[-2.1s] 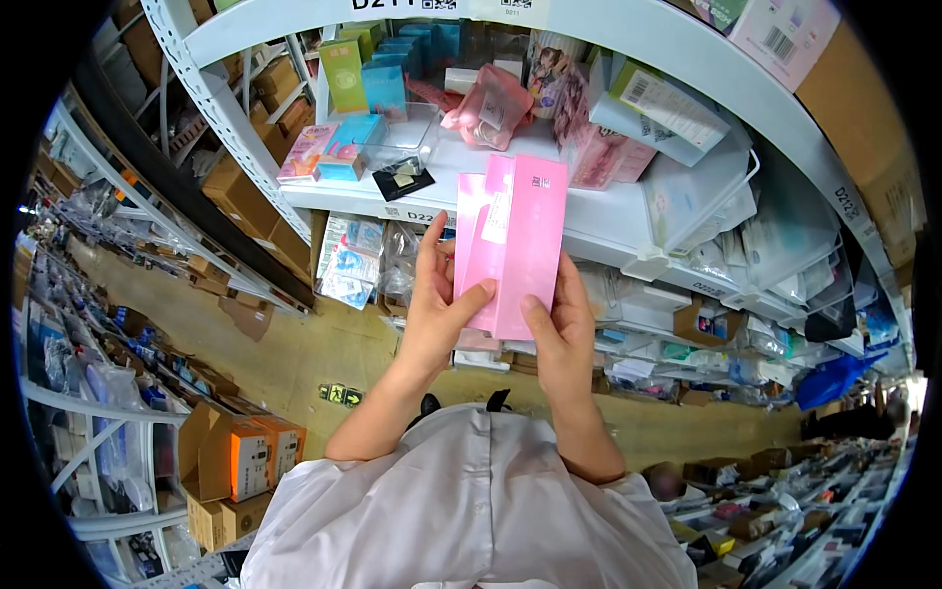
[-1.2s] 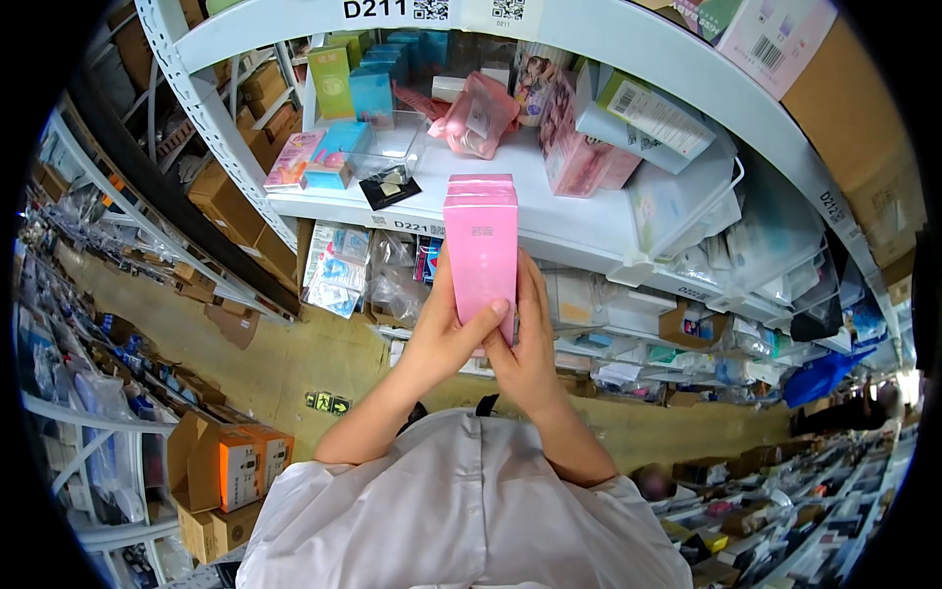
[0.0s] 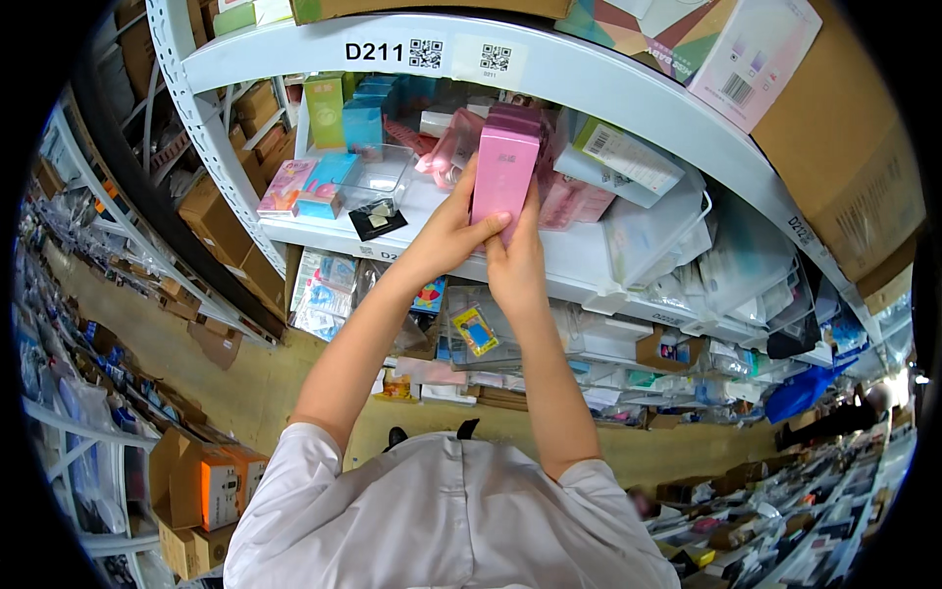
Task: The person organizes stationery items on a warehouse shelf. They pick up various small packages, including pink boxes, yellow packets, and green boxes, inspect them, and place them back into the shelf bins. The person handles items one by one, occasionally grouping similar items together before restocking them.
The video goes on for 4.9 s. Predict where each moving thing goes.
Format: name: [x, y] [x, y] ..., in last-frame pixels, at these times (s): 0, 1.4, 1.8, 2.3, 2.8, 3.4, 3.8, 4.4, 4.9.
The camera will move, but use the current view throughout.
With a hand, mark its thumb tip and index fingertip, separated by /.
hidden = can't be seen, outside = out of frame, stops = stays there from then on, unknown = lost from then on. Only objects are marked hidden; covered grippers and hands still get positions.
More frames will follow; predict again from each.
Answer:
yellow packet with blue item: [475, 331] [475, 331] [475, 331] [475, 331] [475, 331] [470, 329] [473, 330] [459, 306] hidden
left hand: [510, 214]/[501, 164] [512, 223]/[486, 156] [494, 212]/[482, 166] [488, 224]/[466, 177] [449, 352]/[461, 325] [452, 379]/[455, 355] [454, 377]/[459, 353] [445, 371]/[452, 354] [409, 357]/[414, 334]
right hand: [490, 225]/[530, 178] [496, 221]/[536, 170] [491, 221]/[534, 174] [486, 241]/[535, 193] [552, 348]/[553, 336] [472, 341]/[487, 330] [477, 336]/[483, 323] [458, 315]/[461, 297] [481, 314]/[479, 285]

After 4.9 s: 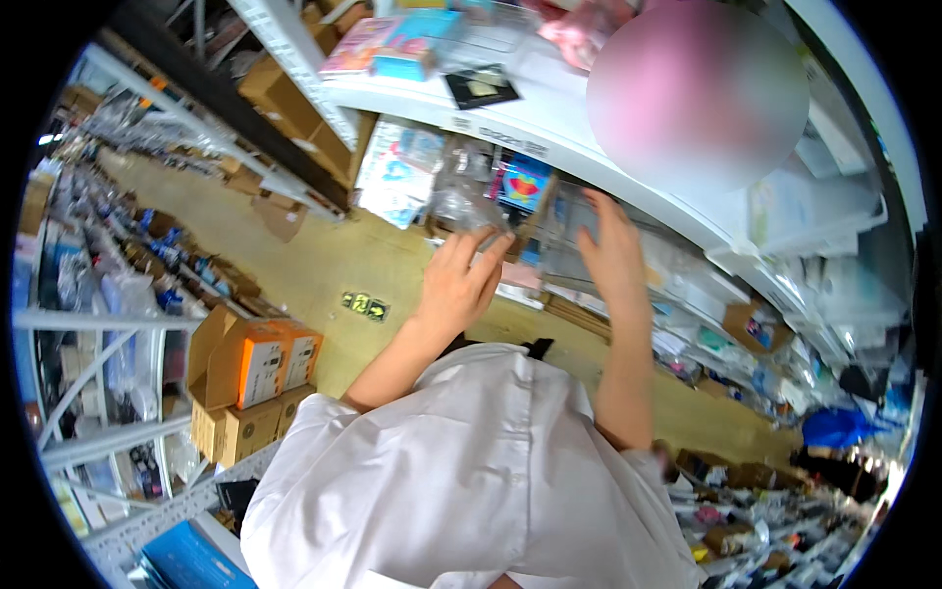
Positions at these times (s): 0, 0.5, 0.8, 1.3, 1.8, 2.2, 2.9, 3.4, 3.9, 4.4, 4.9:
yellow packet with blue item: [391, 200] [391, 200] [395, 206] [380, 208] [386, 209] [462, 216] [603, 244] [570, 215] [562, 209] [572, 211] [572, 211]
yellow packet with blue item: [403, 175] [403, 175] [403, 175] [403, 175] [403, 175] [407, 191] [401, 213] [478, 256] [506, 259] [558, 268] [598, 271]
left hand: [492, 260]/[503, 235] [391, 199]/[357, 185] [390, 200]/[364, 189] [372, 206]/[365, 206] [372, 207]/[370, 195] [396, 197]/[377, 182] [377, 227]/[374, 222] [448, 266]/[447, 260] [472, 281]/[472, 275] [516, 298]/[522, 292] [547, 310]/[571, 295]
right hand: [584, 227]/[589, 193] [579, 266]/[571, 249] [517, 283]/[506, 266] [427, 257]/[426, 228] [418, 230]/[419, 209] [480, 237]/[476, 223] [619, 241]/[614, 238] [587, 215]/[588, 199] [579, 230]/[586, 204] [580, 279]/[576, 250] [575, 281]/[607, 246]

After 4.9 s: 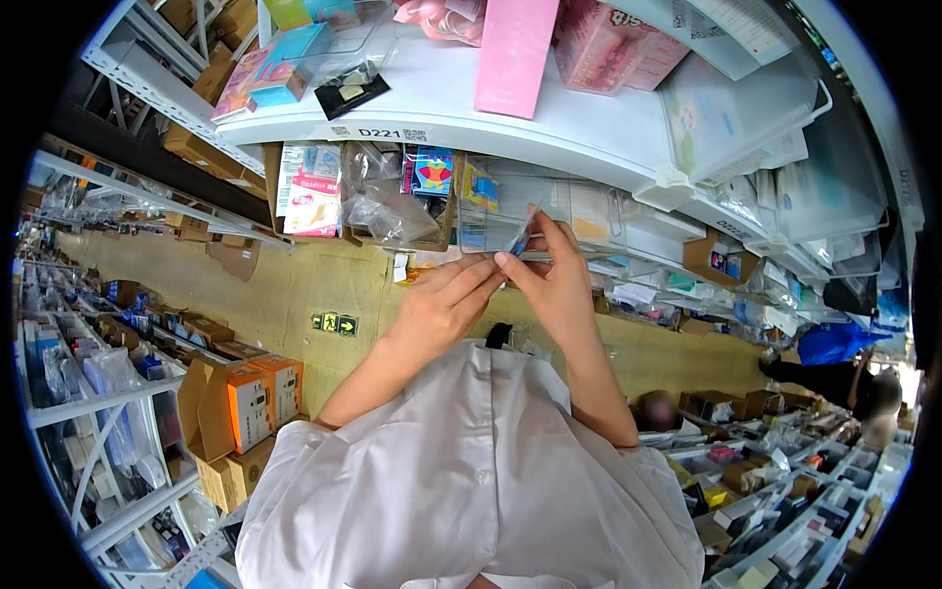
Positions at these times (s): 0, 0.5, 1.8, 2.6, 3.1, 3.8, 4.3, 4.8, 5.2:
yellow packet with blue item: [520, 240] [518, 198] [491, 186] stops
pink and white Handrin packet: [312, 206] [312, 206] [316, 198] [387, 242] [466, 273] [523, 209] [496, 227] [499, 236] [499, 235]
pink and white Handrin packet: hidden hidden hidden [368, 202] [447, 234] [405, 256] [418, 240] [443, 208] [464, 190]
left hand: [479, 292]/[497, 271] [436, 277]/[446, 252] [312, 205]/[294, 208] [373, 242]/[376, 229] [438, 259]/[444, 243] [397, 264]/[401, 250] [410, 251]/[405, 235] [433, 220]/[422, 201] [443, 199]/[429, 170]
right hand: [499, 256]/[529, 212] [510, 218]/[525, 178] [527, 222]/[547, 176] [478, 263]/[484, 229] [492, 274]/[505, 237] [554, 215]/[559, 206] [531, 229]/[529, 201] [515, 236]/[531, 223] [513, 242]/[528, 230]

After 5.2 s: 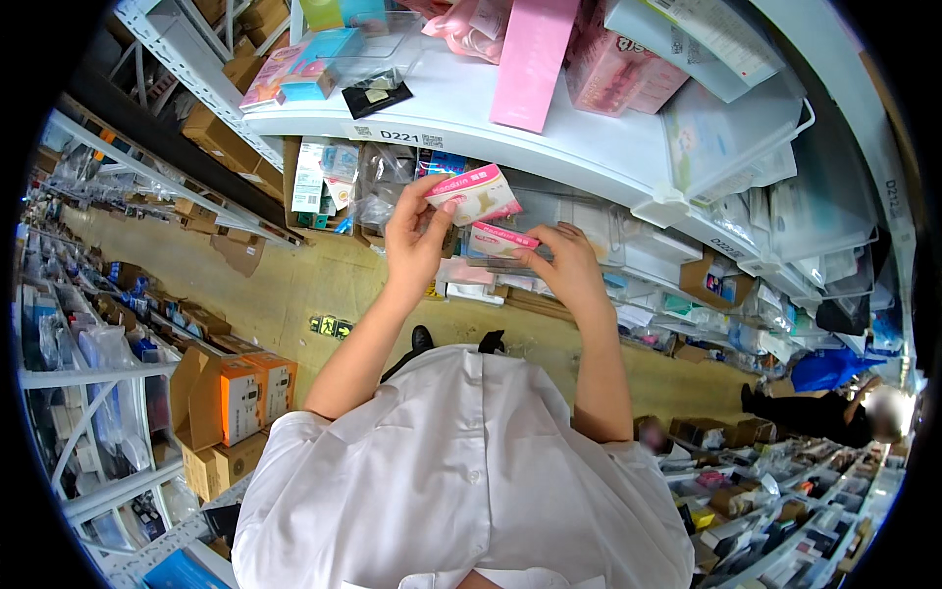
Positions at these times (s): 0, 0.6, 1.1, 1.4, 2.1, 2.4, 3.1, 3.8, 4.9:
pink and white Handrin packet: [503, 243] [517, 251] [516, 260] [506, 260] stops
pink and white Handrin packet: [474, 196] [513, 243] [516, 256] [506, 256] stops
yellow packet with blue item: hidden hidden hidden hidden [346, 161] [345, 158] [329, 160] [395, 292] [549, 209]
yellow packet with blue item: hidden hidden hidden hidden hidden hidden hidden [378, 271] [393, 289]
left hand: [453, 206]/[441, 177] [480, 248]/[493, 236] [495, 271]/[499, 248] [485, 269]/[487, 243] [341, 179]/[319, 173] [354, 164]/[329, 160] [325, 157]/[316, 159] [349, 271]/[364, 240] [379, 283]/[387, 279]
right hand: [516, 252]/[530, 242] [520, 264]/[542, 244] [525, 266]/[537, 250] [521, 268]/[530, 248] [519, 286]/[553, 242] [501, 300]/[532, 257] [487, 309]/[503, 275] [400, 318]/[404, 258] [558, 208]/[568, 199]

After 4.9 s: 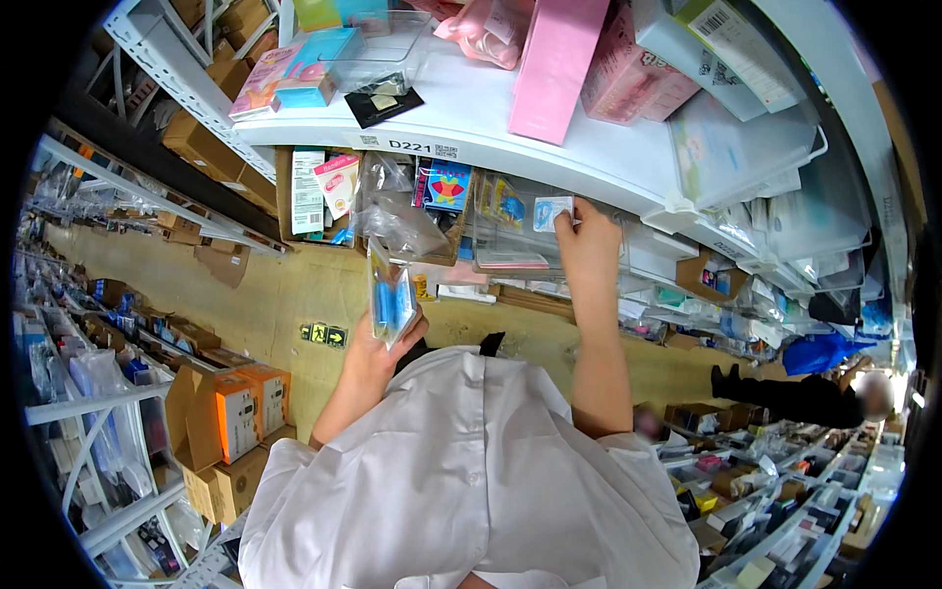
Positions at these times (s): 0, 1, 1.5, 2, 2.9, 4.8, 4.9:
yellow packet with blue item: [553, 214] [521, 208] [521, 208] [521, 208] [521, 208] hidden hidden
yellow packet with blue item: [400, 302] [440, 293] [509, 319] [560, 273] [533, 258] [549, 213] [549, 213]
yellow packet with blue item: [381, 296] [416, 288] [475, 297] [460, 287] [469, 276] stops
left hand: [386, 297]/[394, 292] [418, 287]/[433, 274] [492, 318]/[498, 292] [458, 293]/[473, 266] [451, 277]/[468, 257] [479, 275]/[494, 254] [481, 273]/[493, 252]
right hand: [564, 212]/[572, 202] [538, 273]/[543, 245] [497, 345]/[518, 296] [570, 269]/[576, 266] [543, 274]/[556, 245] [523, 302]/[533, 274] [522, 306]/[533, 276]

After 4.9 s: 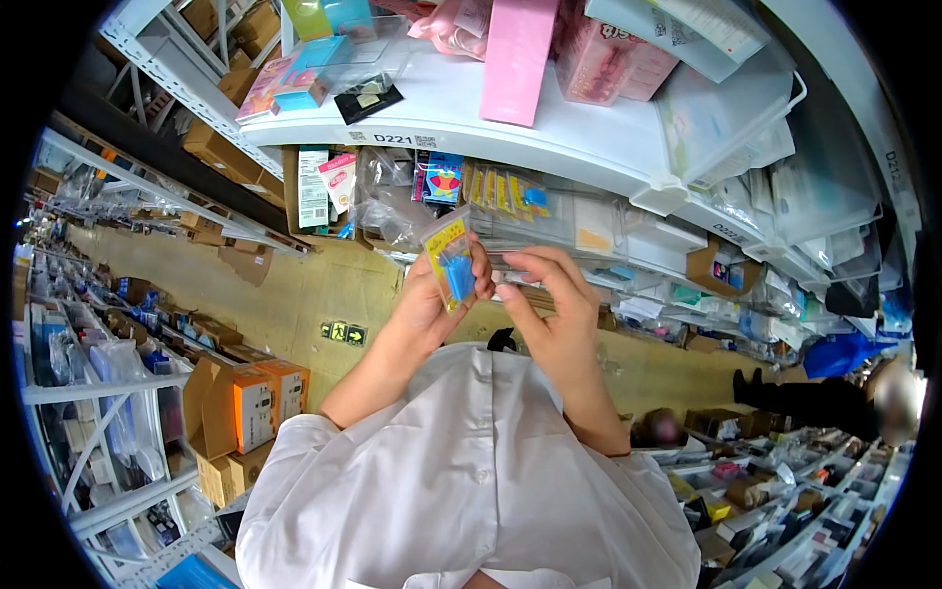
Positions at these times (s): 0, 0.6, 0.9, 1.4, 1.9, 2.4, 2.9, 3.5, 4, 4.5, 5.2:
yellow packet with blue item: [452, 264] [515, 243] [566, 203] [541, 195] stops
pink and white Handrin packet: [339, 180] [339, 180] [339, 180] [339, 180] [339, 180] [339, 180] [345, 179] [311, 211] [403, 244] [515, 224] [501, 248]
left hand: [464, 257]/[477, 238] [472, 263]/[486, 230] [434, 270]/[454, 244] [394, 270]/[413, 255] [408, 262]/[421, 251] [337, 216]/[323, 200] [343, 196]/[325, 178] [305, 232]/[292, 216] [381, 266]/[370, 228] [459, 244]/[460, 216] [470, 273]/[474, 231]
right hand: [501, 289]/[513, 259] [518, 269]/[526, 237] [567, 217]/[575, 194] [545, 207]/[551, 188] [547, 210]/[556, 187] [562, 221]/[569, 203] [576, 254]/[578, 238] [524, 263]/[525, 246] [464, 267]/[480, 216] [553, 234]/[556, 216] [517, 260]/[520, 224]

